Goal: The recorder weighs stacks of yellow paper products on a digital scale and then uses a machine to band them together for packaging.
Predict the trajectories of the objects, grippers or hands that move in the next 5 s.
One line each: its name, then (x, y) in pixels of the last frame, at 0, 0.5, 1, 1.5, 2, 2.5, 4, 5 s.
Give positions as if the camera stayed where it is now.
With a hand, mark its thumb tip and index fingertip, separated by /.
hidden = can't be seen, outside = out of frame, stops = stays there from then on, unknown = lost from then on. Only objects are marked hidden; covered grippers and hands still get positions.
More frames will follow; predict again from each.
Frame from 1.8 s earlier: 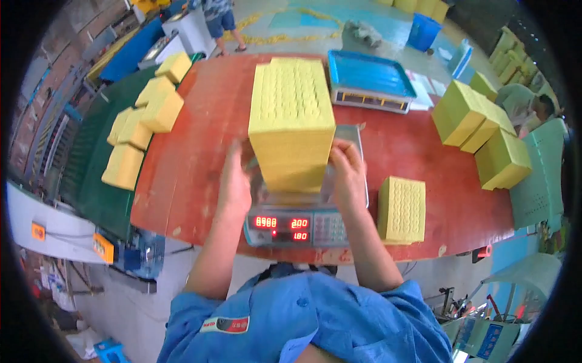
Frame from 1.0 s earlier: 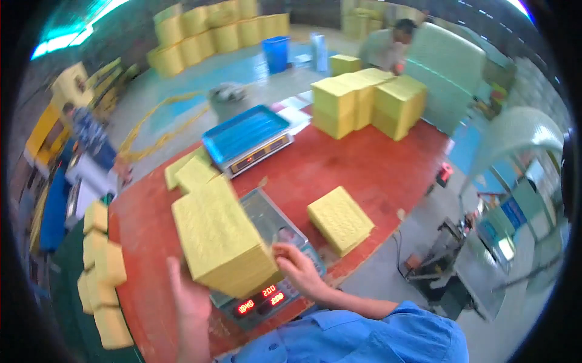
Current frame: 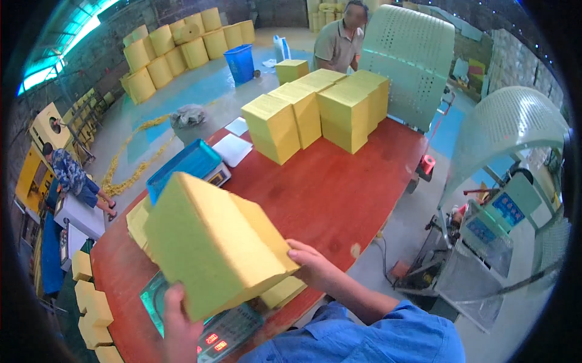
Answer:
tall yellow paper stack: (218, 245) (317, 164) (327, 134) (326, 129) (331, 130) stops
yellow paper stack: (109, 356) (109, 356) (109, 356) (109, 356) (109, 356) (109, 356) (118, 362) outside
left hand: (172, 288)/(187, 269) (311, 168)/(309, 176) (327, 130)/(309, 141) (322, 124)/(309, 135) (256, 237)/(248, 220) outside (108, 357)/(109, 359) outside/(152, 355)
right hand: (289, 253)/(272, 245) (344, 176)/(334, 177) (342, 174)/(344, 172) (339, 165)/(340, 165) (285, 221)/(277, 215) outside (121, 352)/(118, 347) outside/(184, 355)

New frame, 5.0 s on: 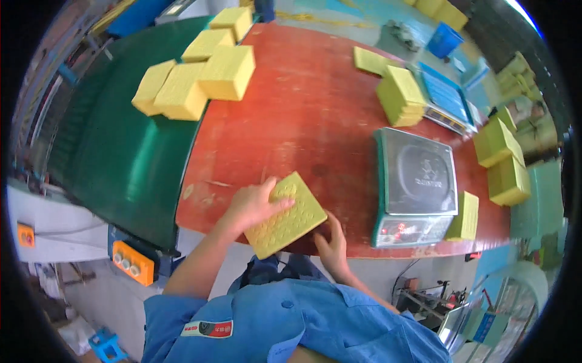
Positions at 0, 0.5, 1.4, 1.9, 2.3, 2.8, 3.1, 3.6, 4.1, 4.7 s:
yellow paper stack: (284, 216) (323, 249) (421, 162) (424, 176) stops
yellow paper stack: (182, 91) (182, 91) (182, 91) (182, 91) (182, 91) (190, 94) (212, 113) (280, 177) (309, 221) (291, 244)
left hand: (293, 204)/(277, 183) (331, 240)/(311, 211) (410, 171)/(417, 170) (317, 186)/(338, 181) (173, 111)/(174, 110) (169, 103)/(175, 113) (187, 118)/(193, 125) (264, 154)/(267, 150) (267, 179)/(259, 166) (266, 253)/(269, 236)
right hand: (318, 235)/(326, 214) (332, 277)/(322, 259) (455, 167)/(452, 156) (411, 198)/(412, 182) (192, 99)/(188, 80) (182, 76)/(195, 80) (212, 95)/(222, 95) (303, 201)/(320, 181) (323, 213)/(331, 184) (310, 260)/(323, 229)

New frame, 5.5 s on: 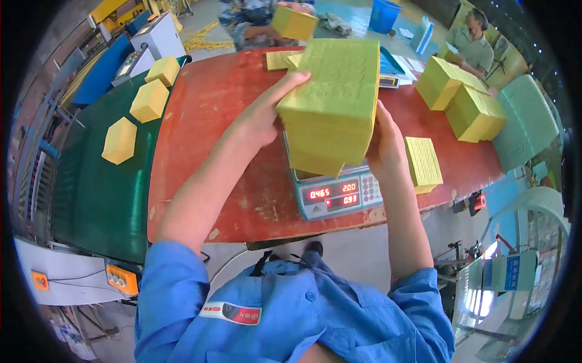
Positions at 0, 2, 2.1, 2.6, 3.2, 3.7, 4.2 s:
yellow paper stack: (318, 165) (331, 145) (334, 143) (345, 139) stops
yellow paper stack: (329, 102) (326, 90) (333, 87) (345, 91) stops
left hand: (308, 79)/(317, 79) (291, 115)/(301, 108) (295, 115)/(300, 109) (304, 186)/(309, 175) (292, 223)/(302, 217) (319, 151)/(326, 142) (345, 95)/(344, 80)
right hand: (378, 104)/(359, 103) (363, 108)/(346, 106) (365, 109)/(351, 99) (402, 164)/(387, 151) (400, 196)/(392, 185) (401, 198)/(393, 191) (398, 181)/(391, 174)

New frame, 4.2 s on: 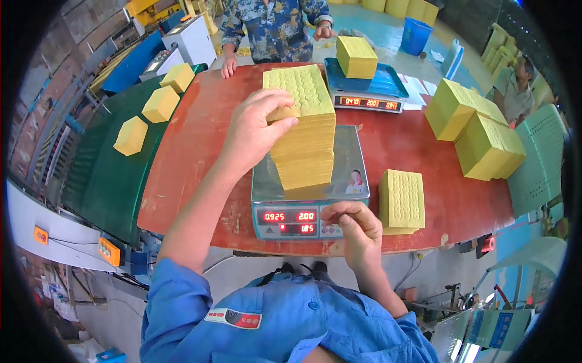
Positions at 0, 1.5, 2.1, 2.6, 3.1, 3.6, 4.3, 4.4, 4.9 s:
yellow paper stack: (303, 165) (303, 165) (303, 165) (303, 165) (303, 165) (303, 165) (310, 210) (299, 217) (308, 204)
yellow paper stack: (299, 109) (299, 109) (299, 109) (299, 109) (299, 109) (299, 109) (316, 146) (314, 153) (311, 149)
thin sheaf of yellow paper: (298, 90) (327, 210) (429, 215) (425, 206) (430, 209) stops
left hand: (288, 120)/(287, 104) (301, 224)/(304, 215) (421, 245)/(426, 235) (418, 250)/(419, 238) (419, 259)/(420, 251) (296, 196)/(304, 190) (277, 181)/(285, 175) (273, 189)/(280, 183) (268, 138)/(286, 139)
right hand: (342, 219)/(334, 209) (346, 237)/(346, 218) (442, 227)/(446, 217) (434, 231)/(436, 222) (436, 224)/(438, 218) (372, 198)/(372, 192) (351, 192)/(342, 182) (349, 202)/(343, 191) (339, 208)/(325, 206)

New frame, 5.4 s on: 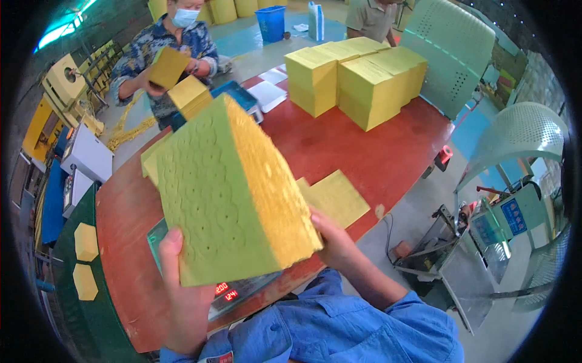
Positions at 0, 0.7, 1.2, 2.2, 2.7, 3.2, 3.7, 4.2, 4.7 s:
yellow paper stack: (296, 222) (348, 143) (355, 142) hidden hidden hidden hidden hidden hidden
yellow paper stack: (227, 191) (334, 107) (350, 100) hidden hidden hidden hidden hidden hidden
left hand: (170, 233)/(198, 207) (333, 113)/(329, 117) (343, 108)/(337, 115) (194, 322)/(196, 306) outside outside stops
right hand: (309, 220)/(291, 209) (364, 134)/(359, 135) (355, 156)/(357, 156) (237, 295)/(237, 296) outside outside outside outside outside

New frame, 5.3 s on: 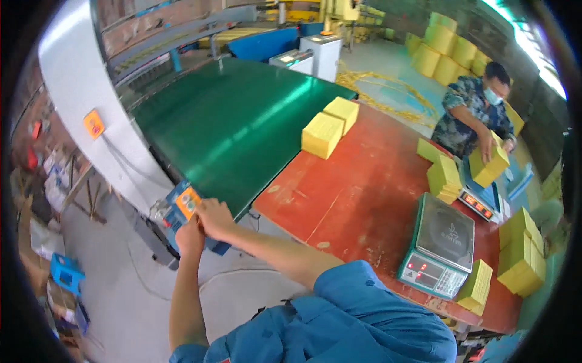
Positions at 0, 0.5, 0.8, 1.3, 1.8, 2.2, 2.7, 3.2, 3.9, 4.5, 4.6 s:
yellow paper stack: (322, 135) (322, 135) (322, 135) (322, 135) (326, 133) (321, 138) (357, 203) (357, 262) (465, 224) (454, 218) (454, 218)
left hand: (200, 223)/(196, 217) (200, 221)/(197, 216) (198, 225)/(195, 220) (198, 217)/(196, 211) (313, 131)/(312, 122) (317, 128)/(309, 122) (353, 201)/(354, 184) (347, 240)/(348, 229) (436, 221)/(441, 227) (359, 135)/(358, 135) (345, 114)/(341, 112)
right hand: (201, 221)/(198, 212) (202, 222)/(196, 210) (201, 224)/(196, 213) (228, 234)/(221, 218) (326, 229)/(322, 221) (335, 218)/(332, 211) (344, 269)/(338, 266) (358, 297)/(354, 281) (463, 234)/(467, 225) (392, 209)/(394, 195) (377, 206)/(378, 194)

